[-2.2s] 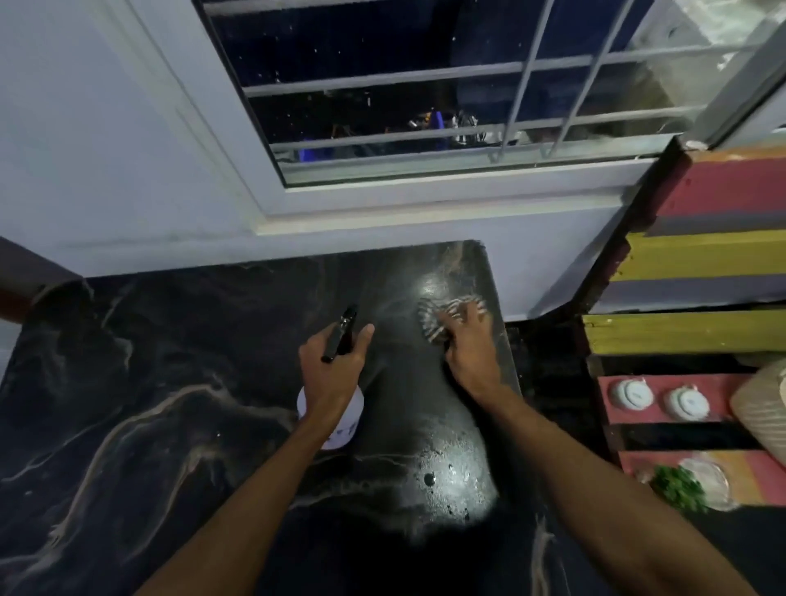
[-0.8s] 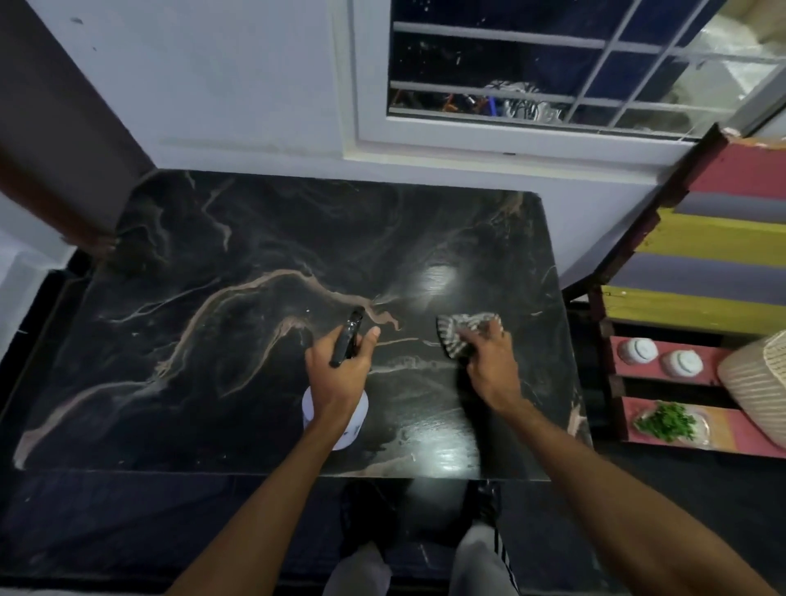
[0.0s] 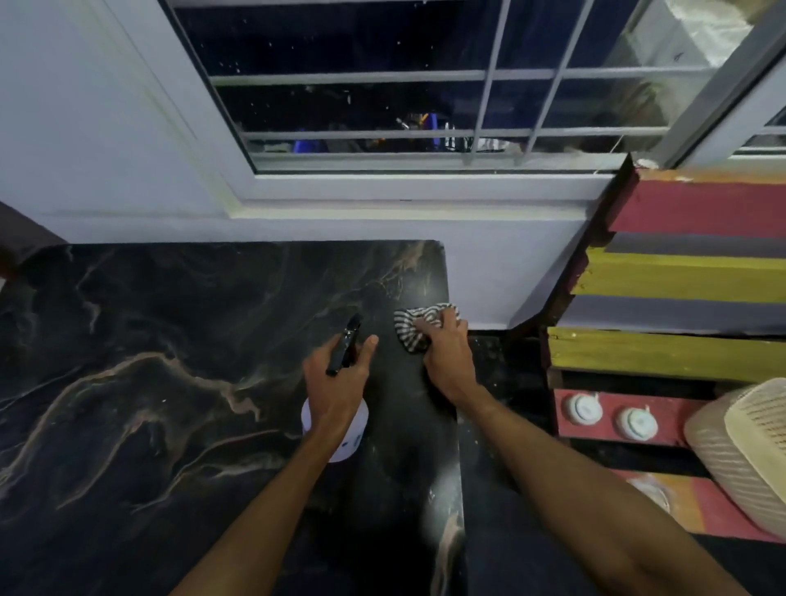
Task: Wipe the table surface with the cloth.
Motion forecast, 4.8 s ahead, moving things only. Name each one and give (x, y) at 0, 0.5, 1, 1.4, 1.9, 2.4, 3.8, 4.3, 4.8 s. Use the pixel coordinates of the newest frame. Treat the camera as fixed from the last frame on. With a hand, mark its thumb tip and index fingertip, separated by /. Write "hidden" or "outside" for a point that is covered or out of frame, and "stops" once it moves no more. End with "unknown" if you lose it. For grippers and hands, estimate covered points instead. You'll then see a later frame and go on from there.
white spray bottle with black trigger: (338, 401) (344, 343) (327, 382) (258, 496) (168, 588) outside outside outside outside
black and white striped cloth: (422, 324) (388, 280) (421, 307) (419, 449) (391, 523) (250, 486) outside outside (219, 535)
left hand: (371, 338)/(361, 364) (373, 288)/(372, 301) (358, 318)/(343, 346) (300, 419)/(276, 463) (229, 509)/(199, 551) (137, 510)/(115, 553) outside outside outside
right hand: (435, 349)/(416, 320) (408, 298)/(383, 277) (436, 333)/(413, 304) (438, 489)/(413, 446) (385, 571)/(386, 516) (255, 523)/(237, 478) outside (27, 578)/outside (219, 593)/(215, 532)

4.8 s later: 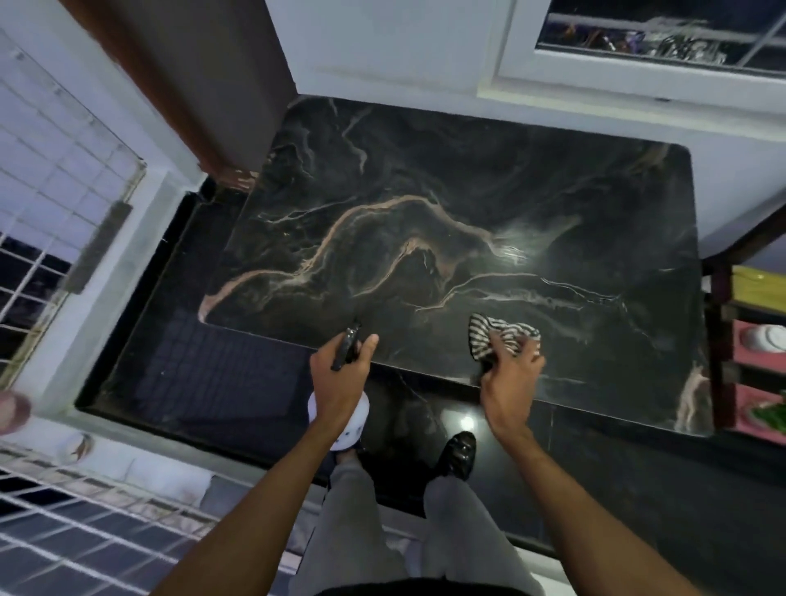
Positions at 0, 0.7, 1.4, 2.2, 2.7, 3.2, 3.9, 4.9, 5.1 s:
white spray bottle with black trigger: (340, 397) (178, 364) (168, 248) (230, 164) (234, 139) (300, 160) (458, 183) (371, 284) (402, 297)
black and white striped cloth: (501, 337) (285, 297) (284, 203) (311, 130) (302, 112) (421, 160) (515, 184) (476, 270) (455, 307)
left hand: (372, 337)/(356, 366) (211, 311)/(196, 332) (198, 194)/(188, 217) (256, 115)/(253, 130) (264, 103)/(259, 108) (336, 119)/(324, 139) (494, 144)/(475, 164) (409, 232)/(390, 262) (441, 251)/(422, 276)
right hand: (501, 377)/(494, 335) (290, 332)/(275, 300) (290, 228)/(273, 201) (316, 152)/(305, 128) (316, 133)/(302, 110) (425, 185)/(418, 156) (518, 212)/(508, 179) (484, 304)/(470, 265) (473, 339)/(450, 304)

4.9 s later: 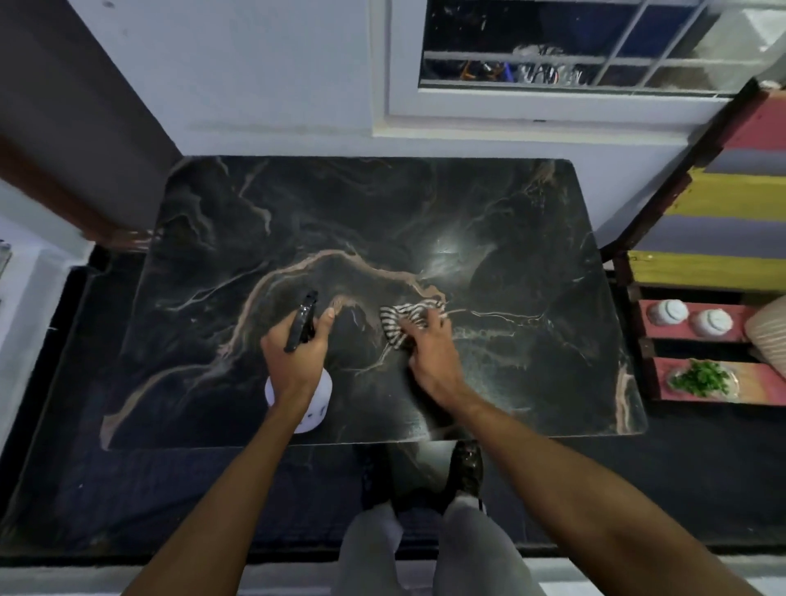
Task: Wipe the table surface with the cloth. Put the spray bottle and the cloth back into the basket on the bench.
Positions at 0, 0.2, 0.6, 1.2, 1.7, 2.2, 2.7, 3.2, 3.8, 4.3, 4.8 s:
white spray bottle with black trigger: (300, 374) (337, 379) (459, 392) (564, 357) (486, 255) (462, 220) (571, 236) outside outside outside outside
black and white striped cloth: (409, 320) (394, 363) (533, 372) (576, 333) (539, 239) (542, 187) (628, 242) outside outside outside outside
left hand: (330, 308)/(316, 343) (368, 320)/(354, 350) (485, 333)/(467, 364) (576, 302)/(576, 329) (503, 213)/(500, 232) (486, 183)/(475, 203) (606, 201)/(586, 221) outside outside outside (701, 313)/(691, 284)
right hand: (424, 353)/(402, 316) (421, 394)/(390, 363) (560, 415)/(538, 371) (607, 364)/(582, 327) (553, 262)/(538, 231) (555, 211)/(541, 179) (667, 261)/(647, 229) outside outside outside (751, 338)/(766, 326)

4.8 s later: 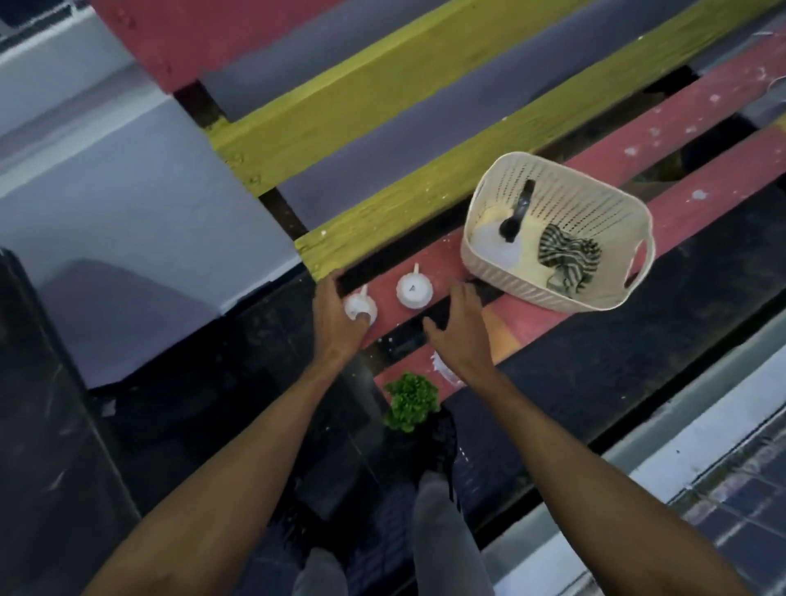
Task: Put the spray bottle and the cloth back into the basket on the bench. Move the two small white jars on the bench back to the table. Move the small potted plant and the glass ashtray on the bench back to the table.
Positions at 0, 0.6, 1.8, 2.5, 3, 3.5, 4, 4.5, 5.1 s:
small white jar: (360, 308) (350, 313) outside outside outside stops
small white jar: (414, 290) (408, 290) outside outside stops
small green potted plant: (410, 401) (410, 401) (410, 401) (410, 401) (410, 401) (410, 401) (411, 402) (408, 395) outside
clear glass ashtray: (452, 361) (452, 361) (452, 361) (452, 361) (452, 361) (452, 361) (461, 359) (463, 361) (105, 527)
left hand: (364, 317)/(341, 278) (368, 320)/(347, 305) outside outside outside (344, 465)/(329, 403) (418, 438)/(395, 377) (422, 417)/(399, 384) outside
right hand: (428, 321)/(445, 286) (399, 310)/(414, 276) outside outside outside (455, 457)/(455, 443) (458, 381)/(483, 369) (481, 380)/(486, 368) (163, 535)/(150, 525)

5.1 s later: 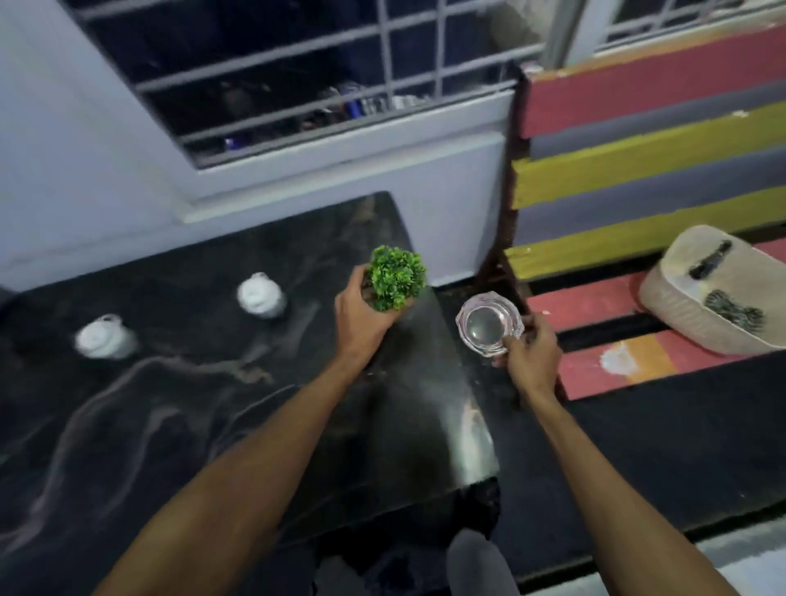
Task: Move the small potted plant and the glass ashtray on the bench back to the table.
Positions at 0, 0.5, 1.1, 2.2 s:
small green potted plant: (394, 278) (167, 277) (176, 284) (118, 305)
clear glass ashtray: (489, 324) (233, 395) (188, 403) (161, 414)
left hand: (418, 301)/(387, 274) (190, 301)/(159, 282) (195, 304)/(169, 289) (111, 354)/(81, 320)
right hand: (508, 344)/(513, 332) (268, 404)/(256, 393) (223, 408)/(220, 388) (171, 359)/(192, 329)

